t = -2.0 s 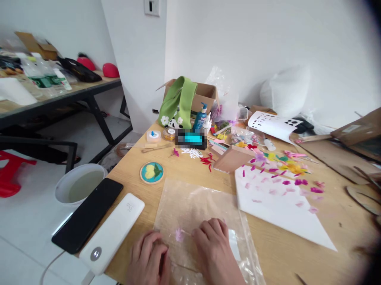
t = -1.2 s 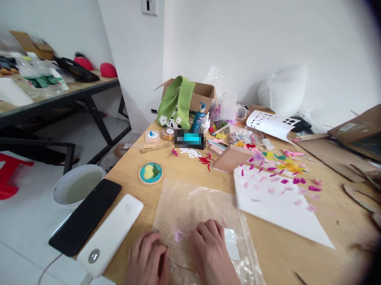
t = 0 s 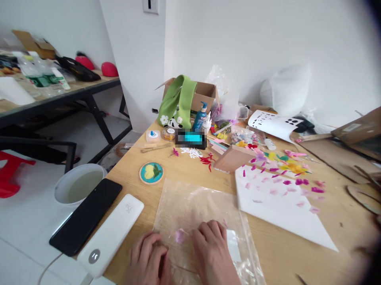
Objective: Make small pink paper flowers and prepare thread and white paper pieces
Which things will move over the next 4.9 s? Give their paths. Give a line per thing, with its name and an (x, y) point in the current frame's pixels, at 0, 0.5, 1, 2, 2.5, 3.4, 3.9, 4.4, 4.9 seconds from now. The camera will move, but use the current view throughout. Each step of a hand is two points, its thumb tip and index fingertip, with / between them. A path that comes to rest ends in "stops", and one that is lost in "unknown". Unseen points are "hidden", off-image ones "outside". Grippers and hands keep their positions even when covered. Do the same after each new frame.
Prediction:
thin cotton swab stick: (188, 232) (187, 236) (189, 236) (192, 238) (187, 240) (193, 239) (193, 237) (184, 242) (186, 238)
right hand: (195, 237)/(192, 247) (196, 238)/(193, 248) (199, 240)/(196, 248) (202, 241)/(198, 251) (199, 244)/(196, 255) (202, 242)/(200, 252) (205, 243)/(201, 252) (195, 242)/(192, 252) (192, 241)/(192, 251)

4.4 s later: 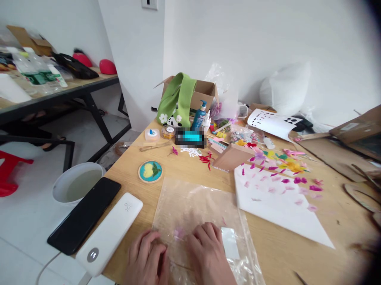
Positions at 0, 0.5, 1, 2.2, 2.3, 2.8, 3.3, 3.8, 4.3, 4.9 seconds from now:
thin cotton swab stick: (183, 240) (185, 237) (184, 240) (183, 236) (183, 236) (182, 235) (185, 235) (187, 233) (190, 236) (188, 233)
right hand: (194, 240)/(191, 250) (191, 240)/(191, 249) (191, 243)/(189, 251) (193, 238)/(190, 247) (193, 238)/(190, 247) (189, 237)/(186, 244) (195, 238)/(191, 247) (197, 238)/(194, 248) (199, 243)/(195, 251) (199, 236)/(196, 248)

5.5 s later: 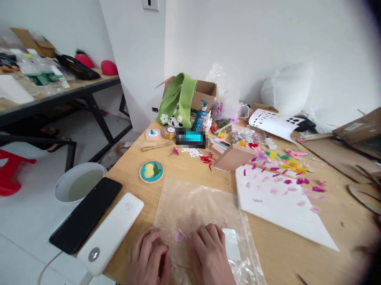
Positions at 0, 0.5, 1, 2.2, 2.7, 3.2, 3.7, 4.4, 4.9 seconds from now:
thin cotton swab stick: (185, 236) (188, 234) (189, 232) (181, 240) (182, 240) (184, 244) (187, 243) (187, 245) (191, 237)
right hand: (196, 240)/(192, 249) (198, 239)/(195, 248) (199, 241)/(195, 249) (191, 245)/(189, 253) (191, 246)/(189, 254) (193, 250)/(193, 258) (200, 247)/(198, 258) (198, 247)/(197, 259) (201, 241)/(199, 251)

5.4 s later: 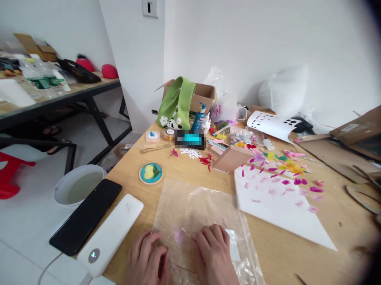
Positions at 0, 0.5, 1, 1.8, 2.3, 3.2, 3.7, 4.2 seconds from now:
right hand: (197, 239)/(195, 250) (198, 238)/(195, 248) (196, 239)/(193, 249) (198, 238)/(195, 248) (193, 241)/(189, 251) (188, 244)/(185, 248) (192, 242)/(189, 252) (196, 237)/(192, 246)

